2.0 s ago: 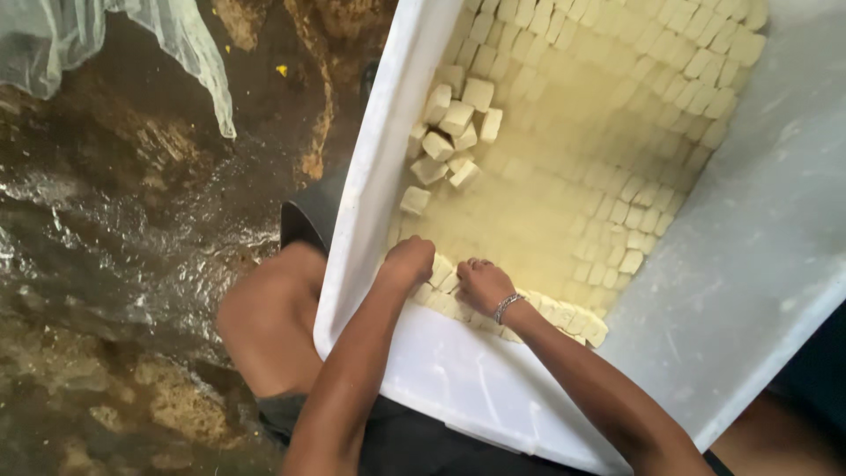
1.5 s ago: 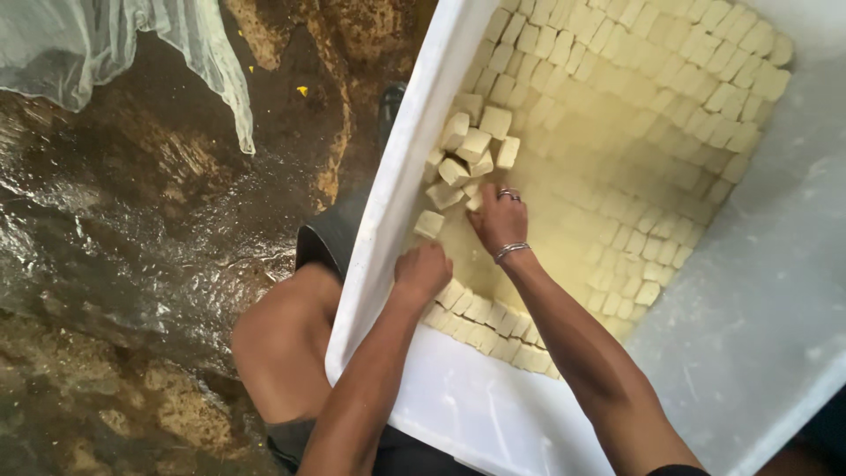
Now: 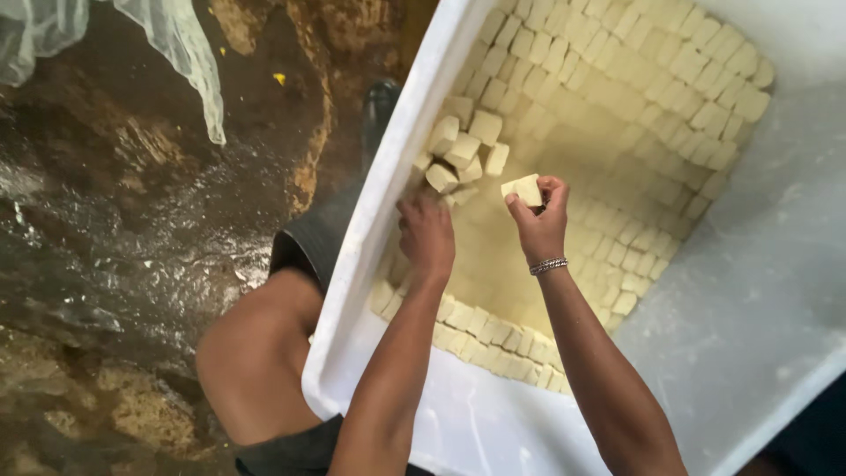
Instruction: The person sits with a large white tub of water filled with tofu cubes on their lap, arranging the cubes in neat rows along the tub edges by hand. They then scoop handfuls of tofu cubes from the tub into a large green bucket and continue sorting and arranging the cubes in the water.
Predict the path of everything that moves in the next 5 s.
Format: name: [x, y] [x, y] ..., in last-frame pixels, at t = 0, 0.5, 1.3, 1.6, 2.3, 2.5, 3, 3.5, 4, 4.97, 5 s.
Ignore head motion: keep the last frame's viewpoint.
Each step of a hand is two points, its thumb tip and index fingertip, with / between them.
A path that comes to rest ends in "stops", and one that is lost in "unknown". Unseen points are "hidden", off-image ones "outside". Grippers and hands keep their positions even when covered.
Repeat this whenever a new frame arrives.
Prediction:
pale tofu cube: [522, 190] [523, 247] [531, 227] [522, 223] hidden hidden hidden hidden hidden hidden hidden
pale tofu cube: [497, 159] [497, 159] [497, 159] [497, 159] [497, 159] [497, 159] [497, 159] [497, 159] [495, 163] [444, 196] [446, 195]
left hand: [446, 208]/[424, 197] [461, 198]/[441, 187] [497, 217]/[501, 205] [504, 197]/[520, 209] [460, 155]/[457, 125] [474, 154]/[467, 125] [464, 151]/[457, 124] [460, 184]/[464, 170] [442, 197]/[440, 182] [457, 206]/[452, 202] [457, 204]/[453, 201]
right hand: [510, 194]/[538, 181] [511, 250]/[531, 238] [515, 242]/[542, 225] [512, 242]/[534, 218] [405, 254]/[410, 216] [415, 263]/[407, 241] [411, 264]/[401, 226] [504, 250]/[512, 235] [473, 163]/[504, 155] [489, 166]/[475, 141] [488, 167]/[476, 140]

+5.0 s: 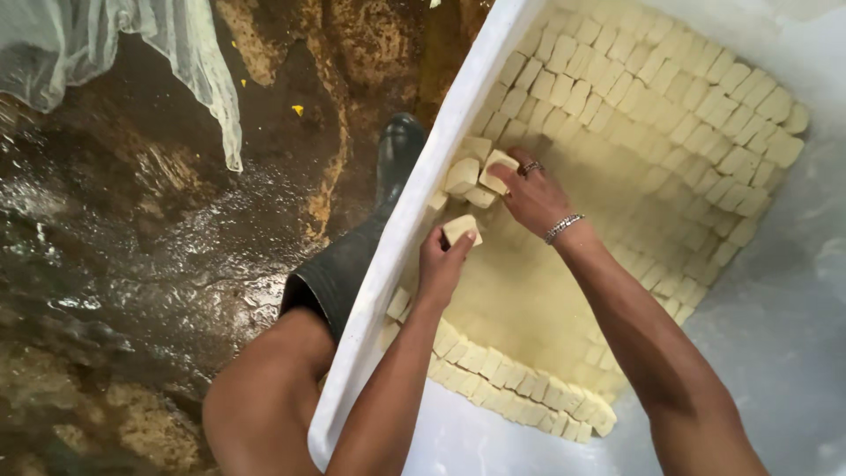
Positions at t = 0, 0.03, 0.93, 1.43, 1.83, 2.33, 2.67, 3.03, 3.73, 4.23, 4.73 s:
pale tofu cube: [461, 231] [463, 231] [497, 217] [541, 249] [584, 348] hidden hidden hidden hidden hidden hidden
pale tofu cube: [498, 171] [498, 169] [505, 158] [600, 312] [592, 351] hidden hidden hidden hidden hidden hidden
pale tofu cube: hidden hidden [467, 173] [467, 173] [467, 173] [467, 173] [467, 173] [467, 173] [467, 173] [458, 200] [480, 178]
pale tofu cube: hidden hidden hidden [493, 177] [493, 177] [493, 177] [493, 177] [493, 178] [493, 179] [537, 194] [585, 210]
pale tofu cube: hidden hidden [475, 144] [475, 144] [475, 144] [475, 144] [475, 144] [475, 144] [475, 144] [469, 167] [567, 225]
left hand: [472, 234]/[467, 229] [472, 232]/[468, 228] [504, 227]/[491, 210] [524, 249]/[516, 229] [557, 338]/[562, 317] [556, 341]/[553, 331] [559, 346]/[554, 326] [458, 216]/[451, 187] [452, 223]/[449, 203] [459, 201]/[461, 205] [472, 188]/[457, 173]
right hand: [505, 194]/[492, 168] [504, 194]/[493, 168] [498, 180]/[506, 134] [588, 328]/[578, 289] [581, 362]/[558, 335] [567, 349]/[553, 334] [570, 321]/[560, 311] [486, 196]/[479, 169] [495, 200]/[491, 175] [478, 184]/[468, 155] [556, 241]/[586, 209]

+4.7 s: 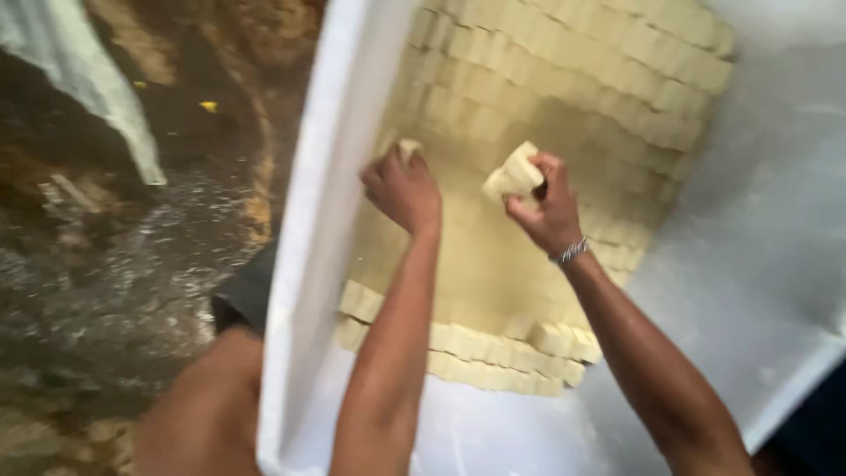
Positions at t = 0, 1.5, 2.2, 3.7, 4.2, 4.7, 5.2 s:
pale tofu cube: [408, 149] [469, 292] hidden hidden hidden hidden hidden
pale tofu cube: [524, 167] [476, 295] hidden hidden hidden hidden hidden
left hand: [415, 159]/[396, 146] [459, 288]/[461, 264] [464, 280]/[459, 260] [712, 293]/[700, 275] [646, 304]/[654, 276] [655, 314]/[663, 279] [649, 314]/[654, 280]
right hand: [507, 200]/[532, 163] [475, 290]/[469, 280] [505, 279]/[500, 259] [733, 301]/[712, 314] [696, 307]/[698, 320] [639, 301]/[687, 294] [638, 305]/[658, 298]

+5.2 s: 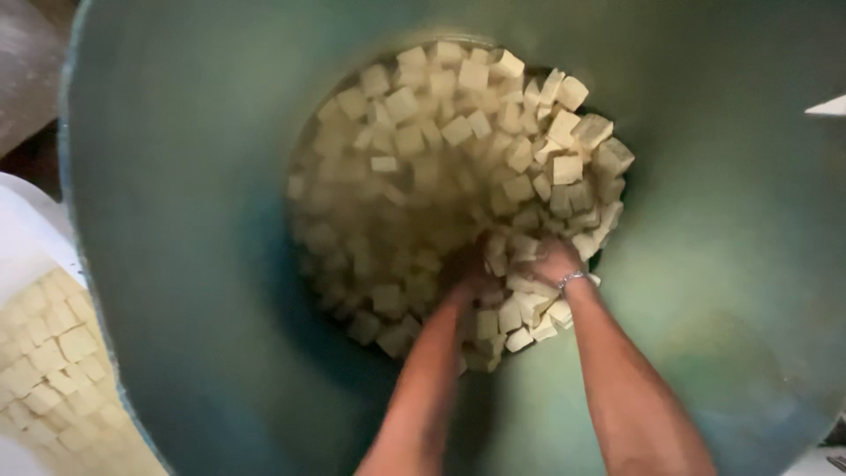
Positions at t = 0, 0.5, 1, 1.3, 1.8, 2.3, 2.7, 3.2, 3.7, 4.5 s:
handful of tofu cubes: hidden hidden hidden hidden [462, 240] [452, 236] [441, 243] [435, 228] [223, 338] outside
left hand: [511, 281]/[497, 243] [464, 240]/[449, 234] [450, 214]/[425, 220] [439, 213]/[409, 225] [448, 197]/[432, 226] [438, 196]/[425, 215] [421, 207]/[415, 226] [414, 168]/[415, 189] [190, 12]/[260, 54] [237, 410]/[276, 408]
right hand: [513, 267]/[531, 237] [518, 254]/[518, 255] [496, 220]/[525, 224] [491, 223]/[518, 226] [474, 232]/[496, 221] [475, 208]/[460, 209] [454, 206]/[437, 209] [442, 181]/[417, 192] [386, 38]/[273, 72] [257, 389]/[255, 410]

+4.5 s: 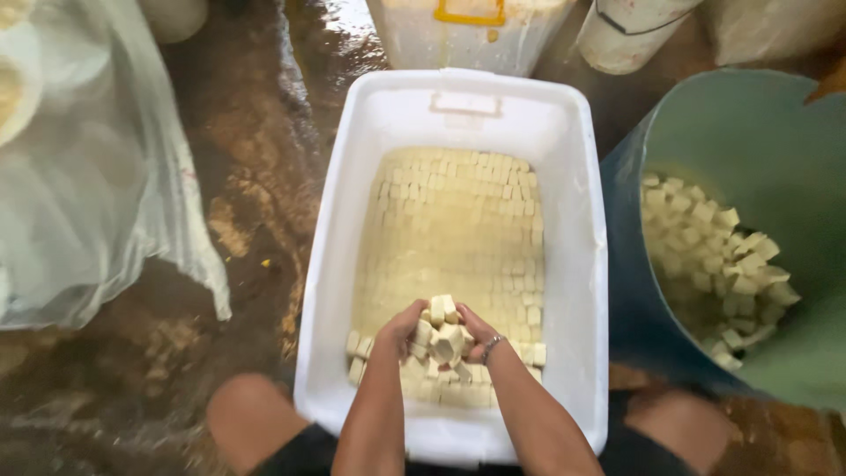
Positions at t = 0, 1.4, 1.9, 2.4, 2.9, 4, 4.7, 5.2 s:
green plastic barrel: [740, 245] [727, 306] [738, 288] [720, 267] [656, 303] stops
handful of tofu cubes: [443, 336] [448, 219] stops
left hand: [431, 299]/[443, 320] outside outside [438, 462]/[435, 472] [590, 365]/[584, 362] [536, 336]/[521, 337] [551, 320]/[542, 325] [562, 309]/[557, 319]
right hand: [450, 297]/[430, 312] outside/[675, 449] [637, 470]/[642, 443] [591, 432]/[604, 410] [609, 384]/[599, 388] [609, 315]/[605, 326] [611, 306]/[602, 319] [605, 303]/[586, 313]

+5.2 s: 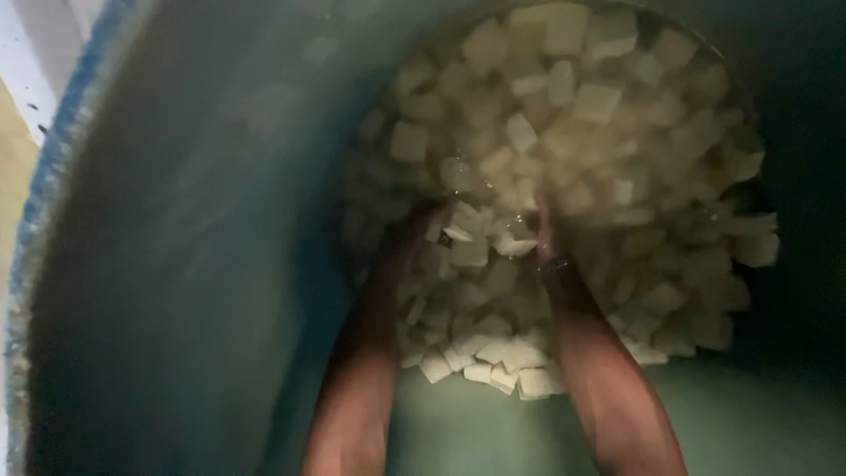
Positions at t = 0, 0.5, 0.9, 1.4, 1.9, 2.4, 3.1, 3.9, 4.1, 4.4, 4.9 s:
handful of tofu cubes: [486, 235] [488, 237] [506, 265] [665, 360] [416, 159] [237, 64] [133, 103] [133, 103] [133, 103] [133, 103] hidden
left hand: [449, 198]/[454, 194] [462, 195]/[465, 198] [500, 239]/[509, 251] [596, 462]/[644, 422] [135, 231]/[222, 169] [3, 128]/[111, 87] [489, 319]/[481, 294] [459, 278]/[419, 258] [481, 274]/[460, 251] [587, 286]/[591, 266] [634, 292]/[619, 245]
right hand: [529, 182]/[500, 188] [531, 177]/[492, 179] [564, 217]/[515, 222] [742, 300]/[671, 305] [292, 17]/[313, 80] outside/[131, 26] [595, 225]/[583, 220] [476, 318]/[492, 297] [600, 257]/[613, 234] [648, 242]/[705, 208] [645, 249]/[673, 203]

